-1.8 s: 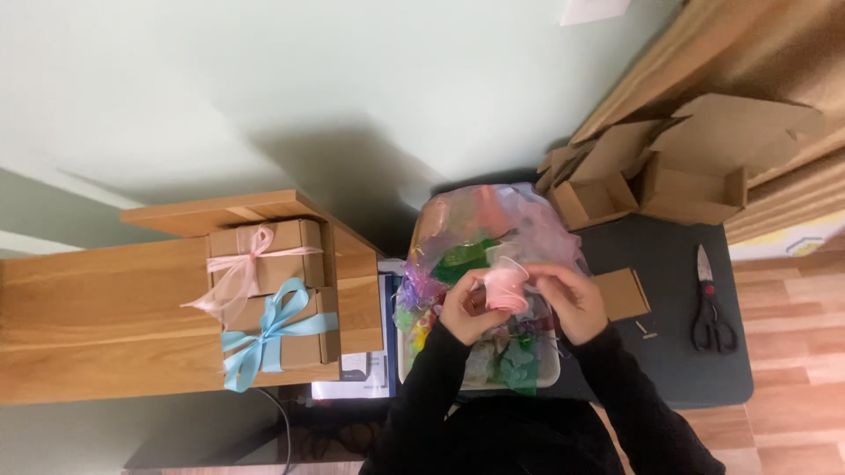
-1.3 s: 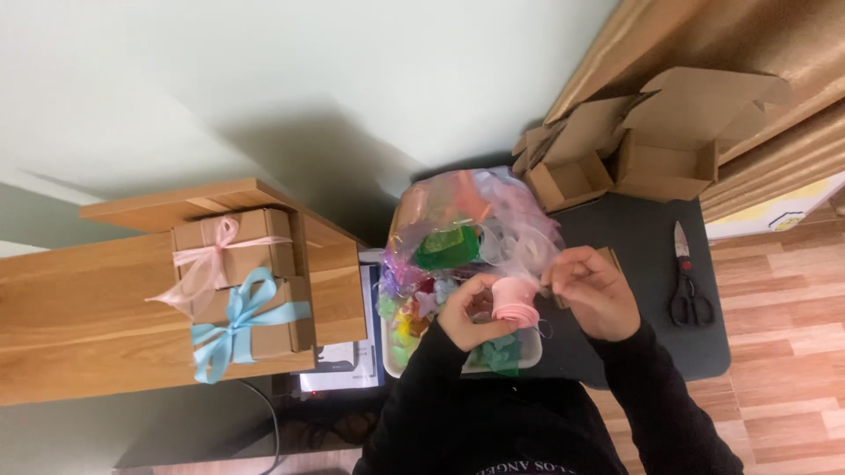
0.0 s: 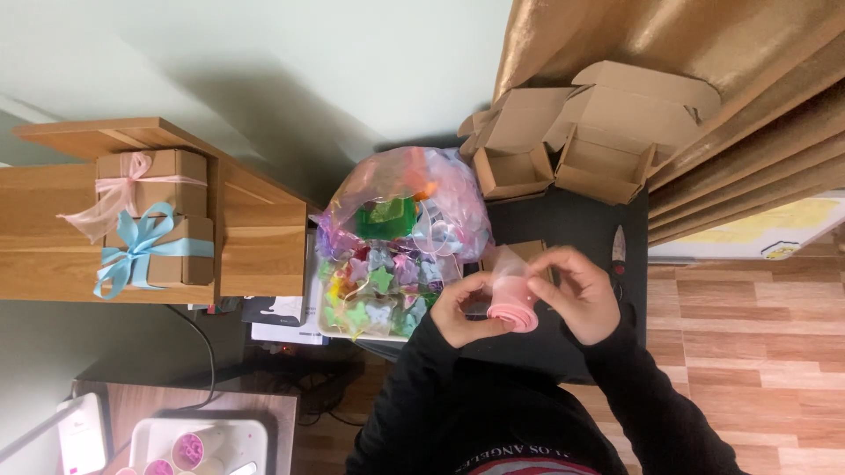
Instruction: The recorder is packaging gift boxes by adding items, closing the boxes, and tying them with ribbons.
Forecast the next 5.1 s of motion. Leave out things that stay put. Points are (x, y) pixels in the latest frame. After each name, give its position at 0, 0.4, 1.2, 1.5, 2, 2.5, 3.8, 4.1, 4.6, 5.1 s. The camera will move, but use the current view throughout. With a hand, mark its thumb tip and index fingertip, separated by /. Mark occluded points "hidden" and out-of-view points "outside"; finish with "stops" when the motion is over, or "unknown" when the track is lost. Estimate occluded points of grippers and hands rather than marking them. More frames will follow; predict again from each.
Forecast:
roll of sheer pink ribbon: (512, 302) (520, 305) (505, 315) (475, 349) (417, 304) (383, 276) (477, 281) (496, 284) (539, 283) (522, 277)
short piece of sheer ribbon: (433, 227) (433, 227) (433, 227) (433, 227) (415, 254) (416, 205) (423, 213) stops
left hand: (508, 329)/(509, 284) (521, 328)/(477, 242) (505, 332)/(488, 298) (470, 369)/(465, 336) (416, 328)/(406, 294) (384, 294)/(371, 267) (480, 300)/(468, 273) (500, 300)/(486, 275) (539, 303)/(523, 269) (527, 297)/(511, 265)
right hand: (534, 282)/(535, 265) (538, 305)/(534, 295) (567, 264)/(557, 264) (497, 302)/(486, 297) (436, 246)/(427, 243) (423, 224)/(428, 222) (577, 270)/(583, 266) (575, 265)/(581, 264) (591, 264)/(594, 248) (575, 272)/(561, 264)

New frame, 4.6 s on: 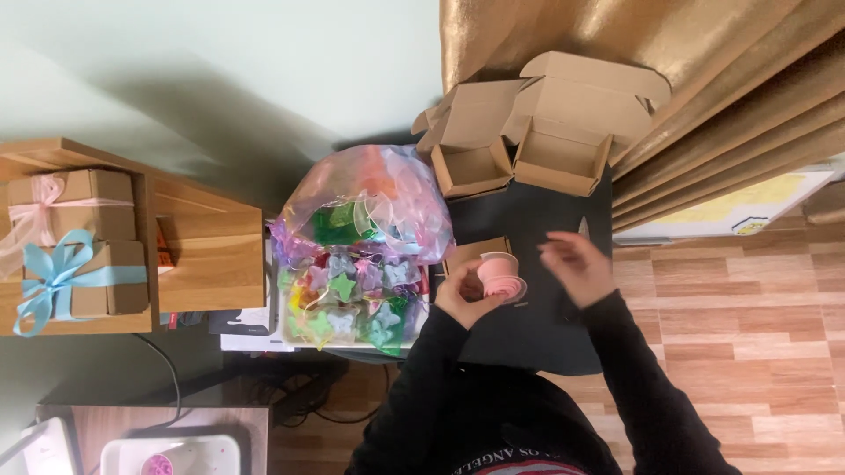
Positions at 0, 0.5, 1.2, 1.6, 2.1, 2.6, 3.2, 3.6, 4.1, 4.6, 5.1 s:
roll of sheer pink ribbon: (499, 277) (480, 272) (398, 263) (435, 263) (505, 263) (612, 218) (569, 242) (522, 260) (610, 224) (687, 199) (550, 240)
left hand: (499, 297)/(482, 263) (485, 293)/(469, 261) (402, 279)/(373, 245) (433, 278)/(411, 240) (465, 287)/(458, 257) (402, 267)/(404, 264) (468, 261)/(452, 231) (500, 264)/(499, 248) (431, 275)/(430, 274) (417, 291)/(412, 290) (418, 264)/(410, 254)
right hand: (549, 254)/(553, 237) (532, 264)/(520, 256) (673, 218)/(656, 215) (519, 291)/(517, 234) (510, 279)/(517, 222) (607, 234)/(627, 177) (560, 264)/(583, 186) (519, 285)/(527, 198) (605, 244)/(642, 158) (668, 209)/(729, 143) (540, 266)/(567, 195)

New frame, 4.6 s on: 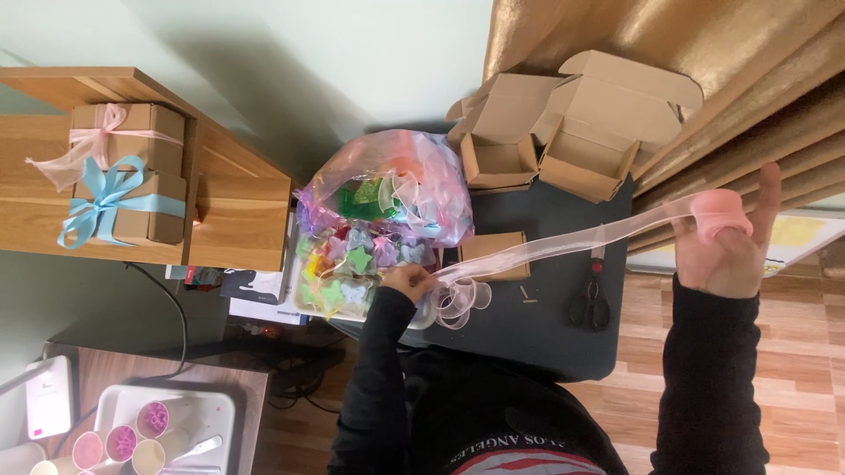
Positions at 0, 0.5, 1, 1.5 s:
roll of sheer pink ribbon: (720, 215) (578, 240) (513, 285) (504, 298)
left hand: (435, 281)/(429, 279) (443, 250)/(436, 241) (501, 269)/(514, 262) (501, 268)/(502, 265)
right hand: (703, 218)/(769, 163) (566, 262)/(603, 195) (495, 307)/(524, 267) (518, 288)/(515, 283)

